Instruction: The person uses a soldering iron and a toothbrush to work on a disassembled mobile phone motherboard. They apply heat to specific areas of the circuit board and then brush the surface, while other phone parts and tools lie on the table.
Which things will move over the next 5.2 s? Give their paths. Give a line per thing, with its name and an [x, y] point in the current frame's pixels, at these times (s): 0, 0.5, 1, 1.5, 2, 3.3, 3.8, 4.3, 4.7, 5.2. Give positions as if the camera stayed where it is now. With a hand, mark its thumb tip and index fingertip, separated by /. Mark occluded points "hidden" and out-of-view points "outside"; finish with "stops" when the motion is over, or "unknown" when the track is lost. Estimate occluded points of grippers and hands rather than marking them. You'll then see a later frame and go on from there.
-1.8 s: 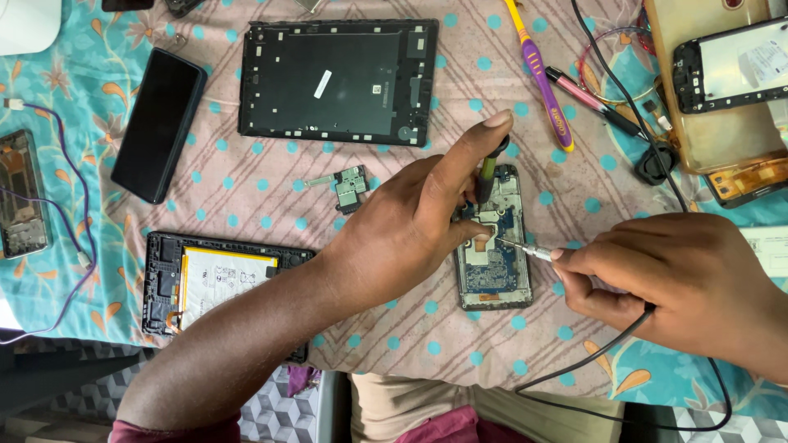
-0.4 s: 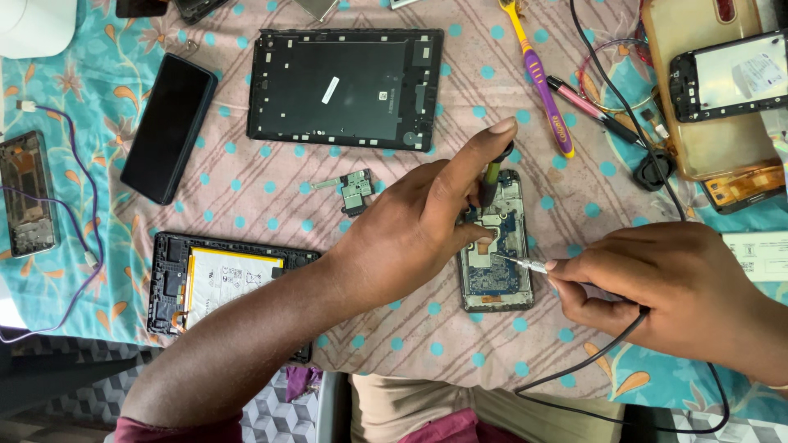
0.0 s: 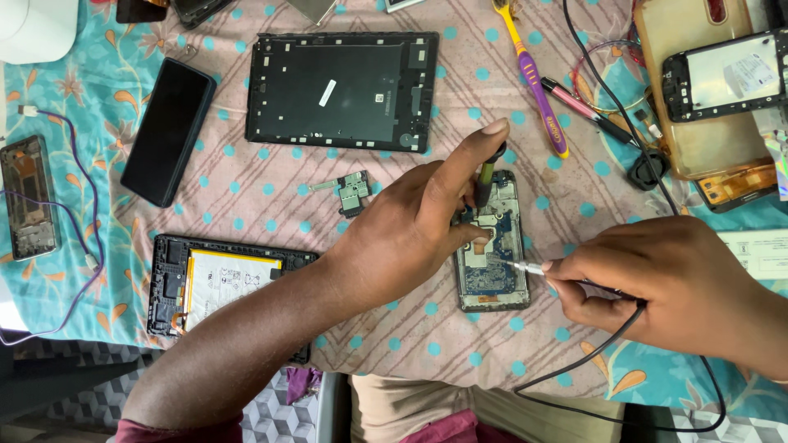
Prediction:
right hand: [570, 294]/[569, 276] [571, 287]/[570, 271] [566, 299]/[569, 282] [565, 293]/[563, 276] [575, 288]/[572, 273] [563, 296]/[565, 280] [558, 305]/[560, 280] [563, 292]/[570, 281] [561, 298]/[565, 277] [560, 285]/[566, 268]

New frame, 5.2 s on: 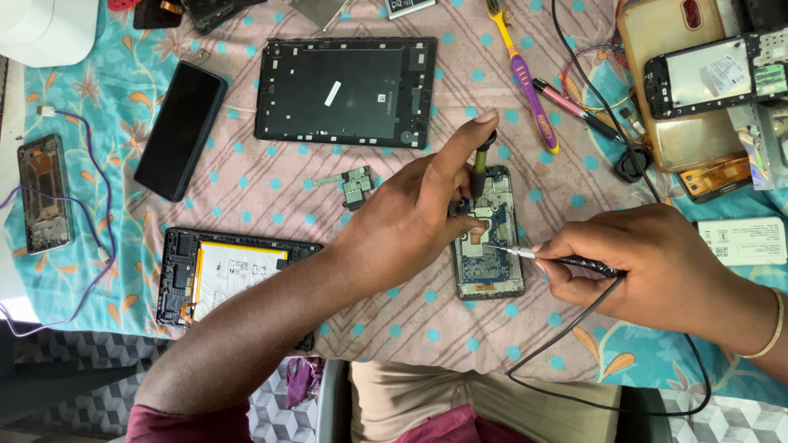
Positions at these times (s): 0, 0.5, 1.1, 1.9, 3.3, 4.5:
corded soldering iron with black handle: [560, 258] [561, 269] [560, 270] [570, 261] outside hidden
green and black screwdriver: [479, 164] [480, 165] [483, 162] [483, 172] [507, 166] [503, 156]
left hand: [479, 233]/[483, 122] [480, 236]/[483, 124] [480, 234]/[481, 120] [482, 240]/[487, 128] [489, 224]/[510, 118] [497, 231]/[505, 107]
right hand: [549, 274]/[554, 257] [546, 288]/[551, 269] [553, 286]/[559, 270] [559, 278]/[563, 260] outside outside

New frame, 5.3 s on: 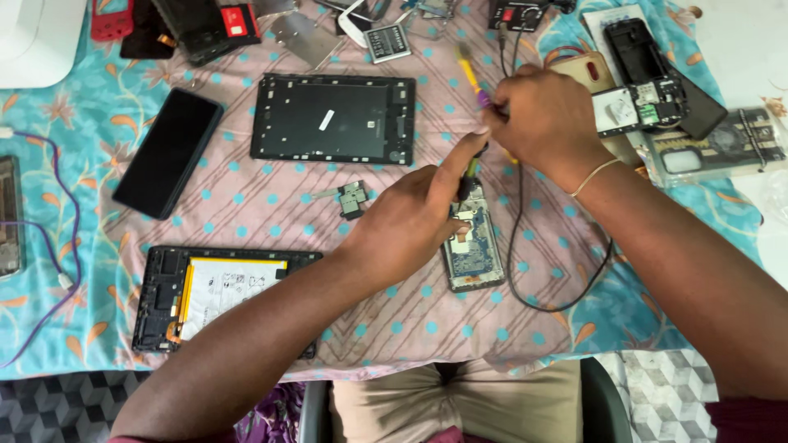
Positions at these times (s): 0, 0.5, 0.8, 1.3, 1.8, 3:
yellow and purple toothbrush: [485, 101] [661, 75] [552, 236] [505, 223] stops
green and black screwdriver: [472, 170] [473, 178] [460, 181] [458, 183] stops
left hand: [461, 231]/[474, 132] [464, 239]/[475, 141] [458, 241]/[466, 145] [456, 235]/[463, 150] stops
right hand: [482, 118]/[498, 107] [667, 112]/[636, 114] [569, 256]/[555, 235] [530, 238]/[505, 226] [519, 247]/[499, 235] [526, 254]/[500, 240]

